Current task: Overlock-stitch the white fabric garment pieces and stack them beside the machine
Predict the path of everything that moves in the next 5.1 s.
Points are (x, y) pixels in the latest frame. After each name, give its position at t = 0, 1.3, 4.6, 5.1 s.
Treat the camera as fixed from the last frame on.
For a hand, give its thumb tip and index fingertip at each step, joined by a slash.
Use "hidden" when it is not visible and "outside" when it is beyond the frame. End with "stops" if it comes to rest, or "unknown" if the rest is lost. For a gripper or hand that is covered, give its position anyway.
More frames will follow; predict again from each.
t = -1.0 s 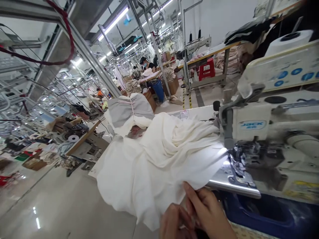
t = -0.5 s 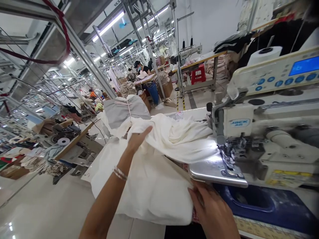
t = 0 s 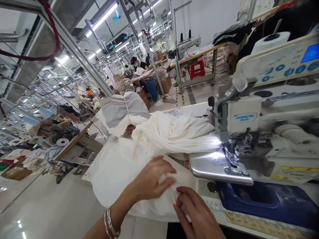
white fabric piece: (132, 176) (177, 191) (170, 164) (172, 150)
left hand: (170, 175)/(171, 171) (126, 151)/(129, 151) (229, 180)/(229, 163) (218, 161)/(218, 147)

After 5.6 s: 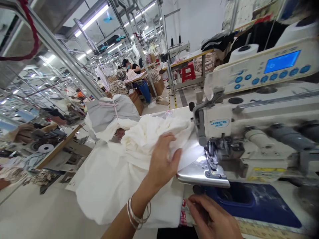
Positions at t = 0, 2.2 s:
white fabric piece: (117, 189) (153, 203)
left hand: (173, 149)/(172, 142) (116, 151)/(124, 150)

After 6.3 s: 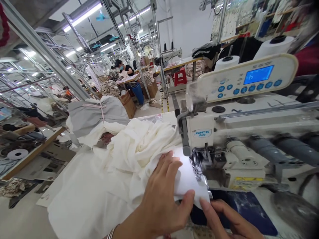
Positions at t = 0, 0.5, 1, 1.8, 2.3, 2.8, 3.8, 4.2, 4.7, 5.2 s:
white fabric piece: (145, 179) (143, 159) (150, 175) (146, 151) stops
white fabric piece: hidden hidden (80, 205) (82, 219) (84, 231) (140, 230) (121, 224) (121, 214) (125, 215) (125, 210)
left hand: (187, 189)/(187, 165) (184, 161)/(183, 148) (134, 197)/(132, 192) (125, 182)/(129, 181) outside (95, 173)/(91, 177) outside/(221, 237) (191, 218)/(189, 191) (196, 209)/(205, 185) (187, 201)/(185, 193)

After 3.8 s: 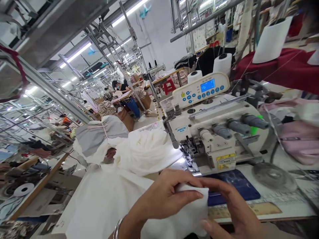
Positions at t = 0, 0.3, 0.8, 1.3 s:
left hand: (204, 194)/(203, 194) (185, 191)/(182, 174) (188, 184)/(191, 166) (183, 183)/(182, 179)
right hand: (199, 209)/(202, 187) (192, 197)/(196, 212) (203, 182)/(202, 181) (201, 179)/(200, 181)

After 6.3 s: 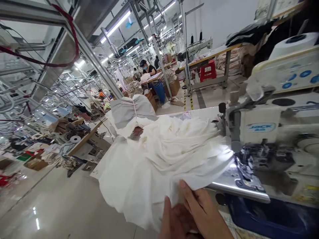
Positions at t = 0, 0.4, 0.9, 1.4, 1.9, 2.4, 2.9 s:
white fabric piece: (164, 169) (182, 147) (176, 144) (179, 145) stops
white fabric piece: hidden (149, 193) (149, 193) (140, 183) (136, 182) (140, 203) (187, 198)
left hand: (167, 199)/(197, 207) (156, 132)/(154, 130) (145, 129)/(142, 140) (193, 186)/(194, 188) (175, 203)/(180, 207) (108, 166)/(113, 164) (153, 152)/(158, 139)
right hand: (181, 185)/(187, 207) (192, 202)/(186, 191) (186, 210)/(187, 218) (212, 209)/(211, 210) (184, 202)/(183, 202) unknown

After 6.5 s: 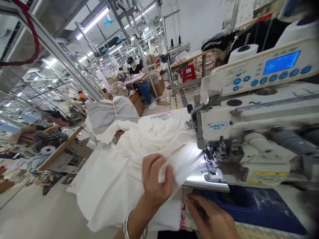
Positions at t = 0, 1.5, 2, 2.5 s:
white fabric piece: (159, 153) (147, 149) stops
white fabric piece: (112, 193) (97, 204) (128, 216) (145, 212)
left hand: (169, 166)/(167, 158) (155, 203)/(161, 206) (107, 193)/(113, 189) (101, 160)/(108, 155)

